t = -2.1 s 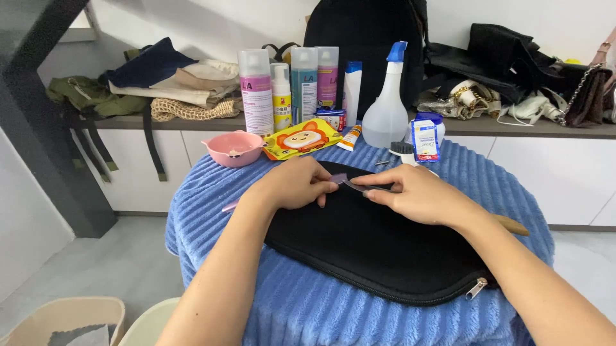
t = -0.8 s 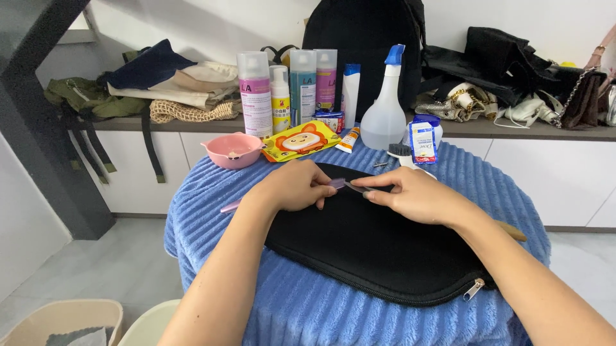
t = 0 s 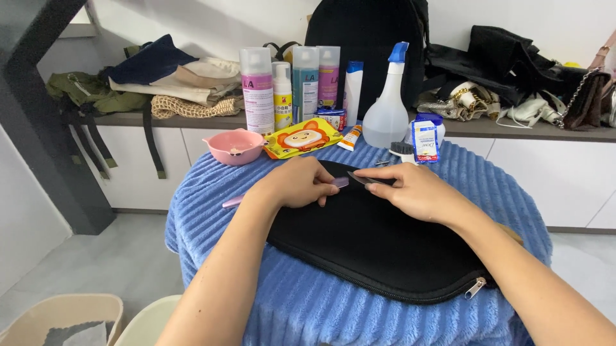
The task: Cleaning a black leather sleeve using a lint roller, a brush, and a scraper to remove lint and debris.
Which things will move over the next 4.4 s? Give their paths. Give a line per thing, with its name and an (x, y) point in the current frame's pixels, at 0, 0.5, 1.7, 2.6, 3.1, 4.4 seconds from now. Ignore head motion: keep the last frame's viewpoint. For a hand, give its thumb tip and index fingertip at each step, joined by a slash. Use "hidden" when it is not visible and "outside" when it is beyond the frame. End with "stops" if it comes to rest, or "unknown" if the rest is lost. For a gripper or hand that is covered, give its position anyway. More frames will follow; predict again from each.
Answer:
purple toothbrush: (286, 192) (290, 186) (317, 172) (315, 173) (317, 171) (304, 182)
metal scraper blade with wooden handle: (432, 205) (435, 192) (422, 161) (418, 165) (438, 163) (413, 169)
left hand: (334, 188)/(338, 181) (335, 181)/(339, 171) (360, 147)/(361, 141) (359, 149)/(359, 147) (357, 144)/(358, 150) (350, 152)/(352, 150)
right hand: (369, 186)/(356, 172) (383, 169)/(368, 155) (385, 150)/(379, 123) (381, 152)/(376, 124) (395, 138)/(388, 118) (381, 154)/(369, 132)

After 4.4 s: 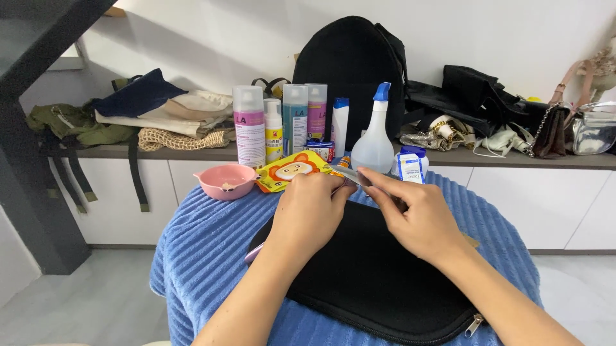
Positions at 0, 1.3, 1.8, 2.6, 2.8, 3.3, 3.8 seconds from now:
purple toothbrush: (298, 219) (295, 210) (306, 208) (304, 203) (307, 204) (311, 205) (312, 204)
metal scraper blade with wooden handle: (404, 205) (406, 206) (414, 201) (420, 206) (422, 205) (418, 194) (424, 205)
left hand: (344, 189)/(344, 187) (339, 188)/(340, 177) (345, 190)/(348, 177) (344, 187)/(346, 173) (349, 188)/(351, 175) (350, 187)/(352, 179) (355, 186)/(356, 174)
right hand: (373, 190)/(361, 169) (372, 190)/(362, 167) (379, 179)/(368, 158) (384, 190)/(366, 168) (386, 190)/(368, 169) (390, 175)/(376, 156) (387, 187)/(368, 167)

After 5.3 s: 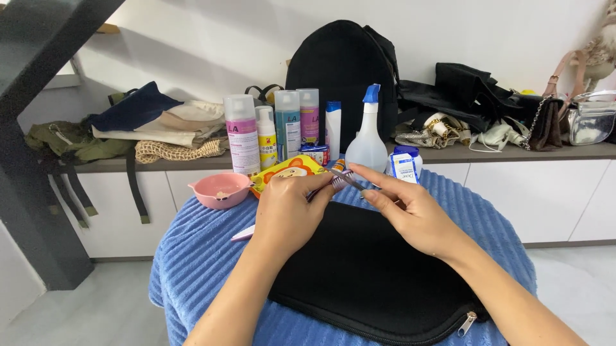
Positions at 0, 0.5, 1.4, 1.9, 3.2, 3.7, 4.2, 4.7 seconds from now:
purple toothbrush: (290, 209) (284, 206) (273, 208) (272, 208) (283, 222) (283, 222) (282, 224) (283, 227)
metal scraper blade with wooden handle: (404, 209) (406, 205) (407, 212) (411, 214) (409, 218) (412, 214) (409, 220) (404, 223)
left hand: (332, 187)/(331, 173) (323, 182)/(322, 168) (312, 184)/(312, 172) (308, 185)/(311, 174) (320, 194)/(317, 187) (322, 192)/(317, 184) (322, 191)/(316, 182) (325, 199)/(321, 188)
right hand: (368, 192)/(351, 165) (369, 190)/(358, 160) (372, 196)/(356, 180) (368, 197)/(353, 181) (368, 203)/(352, 187) (372, 192)/(358, 176) (363, 203)/(345, 188) (359, 204)/(342, 189)

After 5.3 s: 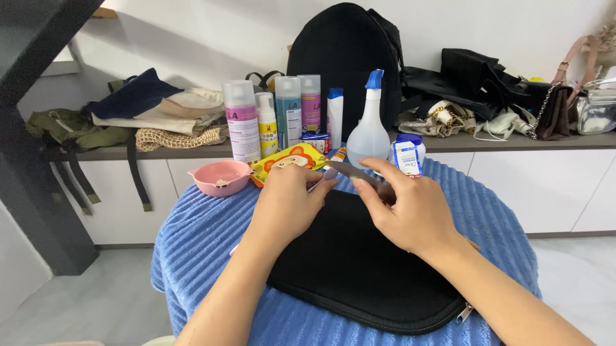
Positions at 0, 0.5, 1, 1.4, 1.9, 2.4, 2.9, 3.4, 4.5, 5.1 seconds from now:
purple toothbrush: (284, 210) (293, 205) (293, 204) (293, 208) (293, 209) (293, 210) (290, 214) (293, 211) (296, 210) (284, 206)
metal scraper blade with wooden handle: (401, 202) (395, 213) (396, 211) (405, 205) (406, 205) (407, 208) (409, 208) (416, 203) (408, 206) (434, 195)
left hand: (329, 182)/(325, 174) (328, 191)/(329, 173) (336, 191)/(334, 182) (338, 194)/(333, 189) (337, 196)/(333, 192) (336, 196)/(332, 192) (336, 197)/(331, 190) (335, 197)/(334, 193) (344, 195)/(341, 192) (322, 185)/(322, 180)
right hand: (360, 185)/(358, 166) (352, 196)/(344, 163) (360, 192)/(347, 165) (365, 185)/(348, 171) (365, 184)/(349, 175) (364, 190)/(350, 172) (361, 183)/(344, 174) (368, 181)/(351, 174) (368, 192)/(348, 173) (406, 146)/(393, 130)

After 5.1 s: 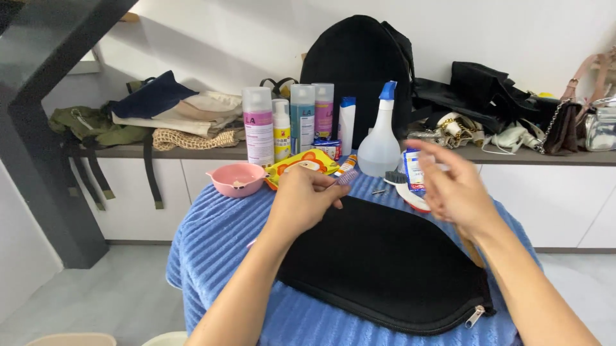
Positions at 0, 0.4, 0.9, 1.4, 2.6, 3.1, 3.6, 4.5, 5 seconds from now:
purple toothbrush: (302, 209) (293, 217) (294, 222) (294, 224) (300, 220) (306, 214) (308, 214) (311, 210) (308, 207)
metal scraper blade with wooden handle: (448, 204) (421, 216) (412, 224) (408, 224) (416, 213) (405, 211) (405, 209) (414, 201) (411, 206)
left hand: (340, 190)/(339, 186) (335, 196)/(329, 192) (332, 201)/(328, 198) (337, 201)/(333, 202) (343, 197)/(341, 197) (347, 193)/(346, 191) (353, 191)/(353, 186) (353, 189)/(354, 184) (345, 184)/(346, 180)
right hand: (423, 156)/(410, 141) (383, 196)/(370, 185) (381, 205)/(372, 200) (368, 205)/(362, 210) (370, 190)/(371, 194) (368, 202)/(363, 168) (371, 199)/(362, 174) (385, 186)/(374, 172) (380, 193)/(367, 170)

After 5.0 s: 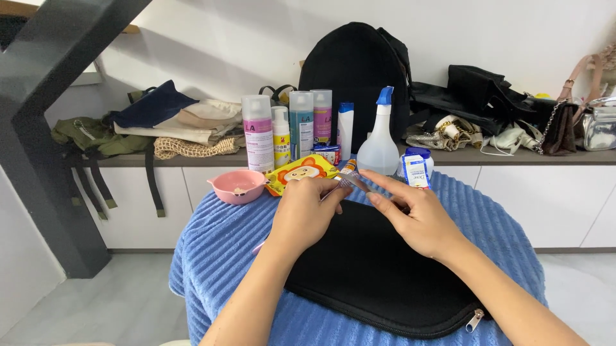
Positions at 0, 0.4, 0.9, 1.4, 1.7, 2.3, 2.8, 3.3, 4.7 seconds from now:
purple toothbrush: (307, 213) (297, 212) (296, 213) (296, 214) (297, 214) (298, 212) (298, 209) (299, 225) (301, 237)
metal scraper blade with wooden handle: (408, 210) (421, 206) (427, 208) (427, 212) (425, 212) (412, 207) (419, 207) (432, 204) (423, 231)
left hand: (343, 189)/(344, 185) (329, 184)/(327, 182) (329, 187)/(324, 183) (328, 188)/(326, 188) (330, 188)/(327, 185) (336, 184)/(333, 183) (332, 182)/(328, 180) (344, 219)/(342, 213) (356, 225)/(351, 219)
right hand: (377, 198)/(364, 176) (383, 193)/(379, 173) (382, 193)/(378, 180) (380, 195)/(375, 182) (378, 194)/(374, 181) (376, 192)/(373, 176) (381, 192)/(378, 179) (399, 178)/(396, 194) (391, 199)/(399, 211)

